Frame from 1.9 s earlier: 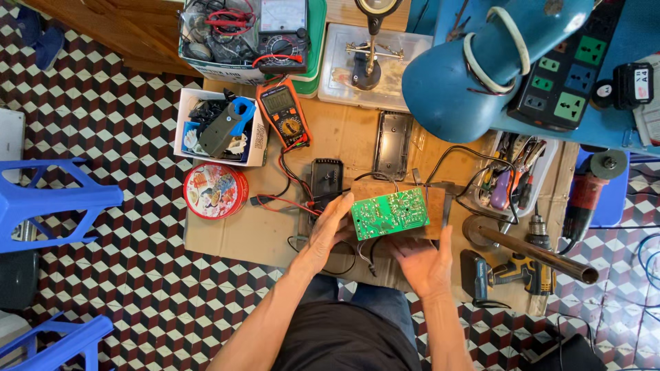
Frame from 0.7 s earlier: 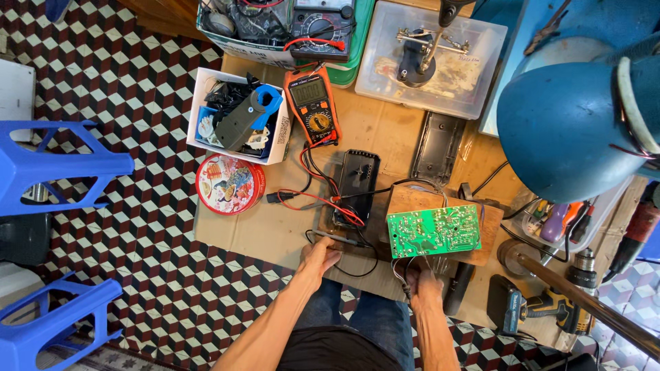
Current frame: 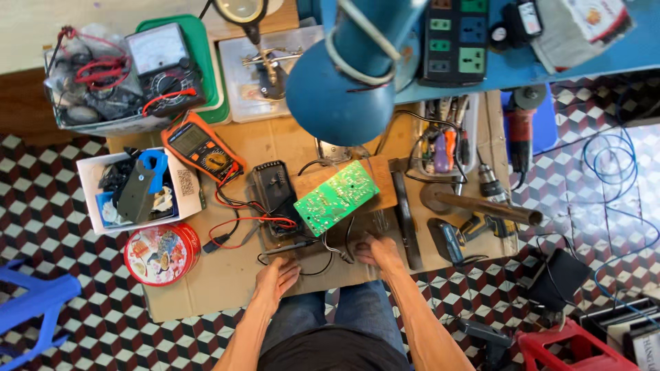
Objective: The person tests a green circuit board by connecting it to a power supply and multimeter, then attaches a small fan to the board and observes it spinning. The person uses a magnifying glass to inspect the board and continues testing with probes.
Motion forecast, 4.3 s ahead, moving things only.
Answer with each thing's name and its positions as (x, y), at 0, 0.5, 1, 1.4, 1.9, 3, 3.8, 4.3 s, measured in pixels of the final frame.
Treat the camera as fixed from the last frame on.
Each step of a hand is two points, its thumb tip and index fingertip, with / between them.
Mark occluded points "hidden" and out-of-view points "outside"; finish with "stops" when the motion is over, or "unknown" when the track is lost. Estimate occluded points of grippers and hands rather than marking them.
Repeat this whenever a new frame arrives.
green circuit board: (336, 197) (336, 197) (336, 197) (336, 197) (336, 197) (351, 179) (352, 184) (350, 185)
left hand: (283, 256)/(292, 257) (281, 252)/(288, 253) (327, 250)/(317, 257) (378, 245)/(385, 256) (414, 244)/(425, 251) (337, 225)/(307, 178) (341, 222)/(313, 186) (336, 226)/(310, 190)
right hand: (363, 231)/(357, 241) (391, 235)/(398, 229) (386, 253)/(381, 261) (398, 271)/(413, 246) (443, 252)/(446, 235) (387, 161)/(387, 162) (398, 175)/(395, 175) (398, 126)/(389, 130)

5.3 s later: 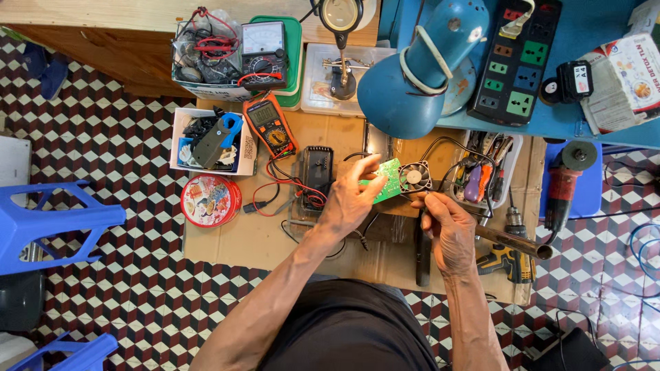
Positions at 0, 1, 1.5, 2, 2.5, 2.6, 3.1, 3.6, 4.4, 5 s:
green circuit board: (377, 183) (333, 174) stops
small black cooling fan: (415, 176) (398, 175) (402, 172) (401, 175) (405, 178) (404, 178) (406, 180) (411, 181) (432, 189) (428, 187)
left hand: (385, 179)/(378, 157) (380, 165)/(396, 160) (380, 164)/(398, 157) (382, 166)/(399, 160) (383, 168)/(401, 162) (381, 168)/(400, 162) (384, 169)/(403, 164) (395, 173)/(409, 166) (423, 201)/(430, 182) (415, 203)/(424, 177)
right hand: (433, 199)/(423, 194) (405, 191)/(409, 169) (402, 191)/(412, 174) (403, 195)/(414, 173) (423, 190)/(429, 181) (426, 191)/(432, 170) (437, 188)/(441, 165) (424, 199)/(425, 177) (451, 183)/(440, 178) (418, 194)/(430, 179)

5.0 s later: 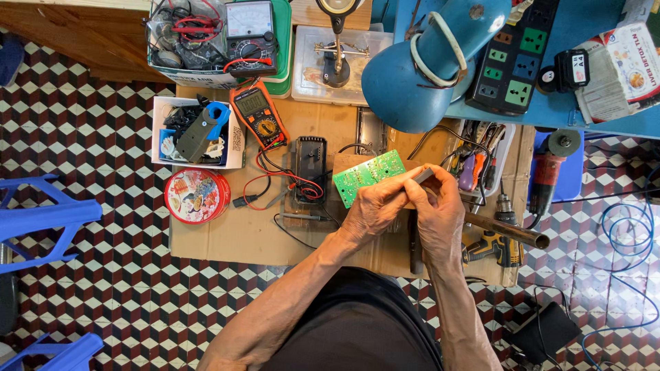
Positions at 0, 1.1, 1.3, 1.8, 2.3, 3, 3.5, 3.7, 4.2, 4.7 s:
small black cooling fan: (423, 176) (447, 178) (447, 179) (446, 182) (443, 186) (444, 187) (448, 184) (448, 183) (443, 187) (446, 191)
left hand: (410, 192)/(419, 166) (435, 195)/(440, 170) (428, 193)/(437, 173) (438, 203)/(435, 173) (431, 199)/(434, 179) (438, 202)/(438, 176) (437, 181)/(434, 163) (448, 198)/(428, 158) (449, 195)/(437, 174) (424, 181)/(435, 174)
right hand: (413, 183)/(424, 167) (466, 170)/(447, 167) (435, 182)/(443, 165) (469, 172)/(445, 177) (449, 179)/(445, 173) (466, 182)/(455, 173) (461, 187)/(453, 179) (478, 185)/(459, 175) (469, 192)/(445, 176) (469, 191)/(455, 184)

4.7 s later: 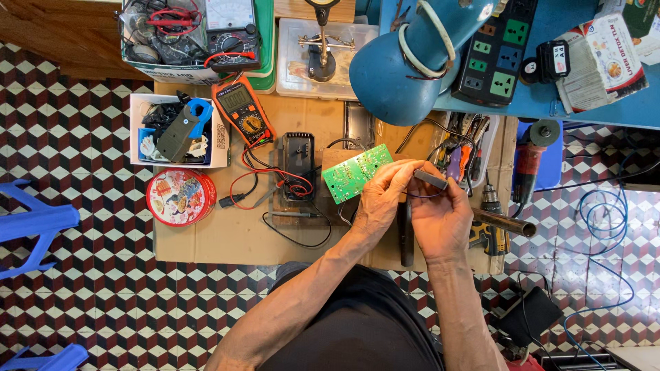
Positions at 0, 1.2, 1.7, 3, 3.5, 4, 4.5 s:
small black cooling fan: (430, 180) (429, 184) (429, 183) (429, 191) (425, 194) (435, 197) (456, 189)
left hand: (409, 171)/(419, 164) (426, 209)/(419, 167) (424, 206)/(418, 161) (406, 186)/(418, 177) (405, 182)/(413, 181) (409, 189)/(413, 184) (357, 212)/(337, 162)
right hand: (453, 180)/(439, 174) (434, 188)/(440, 160) (426, 189)/(436, 159) (437, 183)/(434, 167) (435, 184)/(427, 168) (423, 213)/(450, 185) (447, 191)/(450, 184)

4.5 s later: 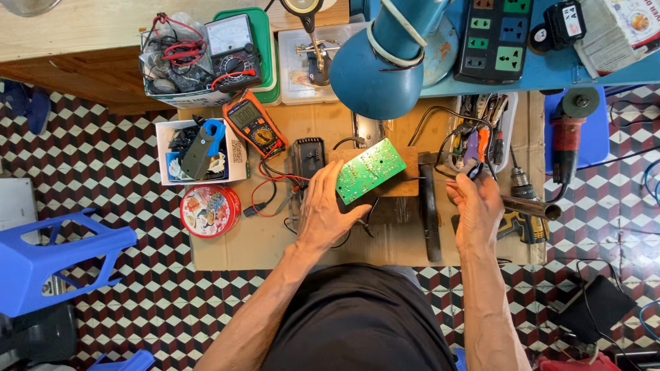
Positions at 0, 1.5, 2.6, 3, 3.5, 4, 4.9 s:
small black cooling fan: (473, 173) (413, 157) (410, 166) (411, 166) (407, 160) (405, 159) (402, 155)
left hand: (366, 208)/(338, 160) (344, 198)/(342, 158) (344, 199)/(341, 156) (344, 200)/(341, 157) (343, 198)/(340, 154) (343, 193)/(341, 146) (347, 186)/(337, 142)
right hand: (463, 177)/(467, 168) (411, 170)/(420, 140) (400, 174)/(422, 147) (407, 181)/(424, 154) (417, 173)/(428, 154) (401, 176)/(404, 165) (385, 182)/(389, 162)

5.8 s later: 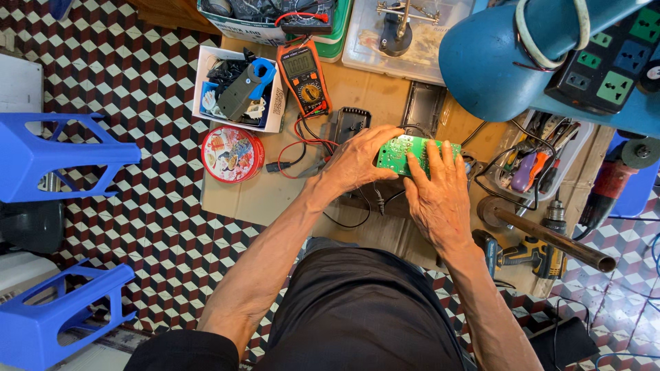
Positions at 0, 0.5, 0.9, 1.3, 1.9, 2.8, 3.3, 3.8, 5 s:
left hand: (393, 177)/(401, 131) (393, 180)/(405, 132) (394, 178)/(408, 131) (394, 178)/(406, 129) (393, 178)/(404, 131) (394, 178)/(405, 130) (392, 178)/(403, 132) (394, 174)/(385, 119) (386, 154)/(386, 144)
right hand: (407, 182)/(411, 154) (424, 157)/(436, 135) (417, 156)/(428, 140) (420, 162)/(440, 130) (407, 182)/(416, 155) (436, 159)/(450, 132) (453, 159)/(467, 138) (464, 186)/(485, 164) (416, 152)/(431, 137)

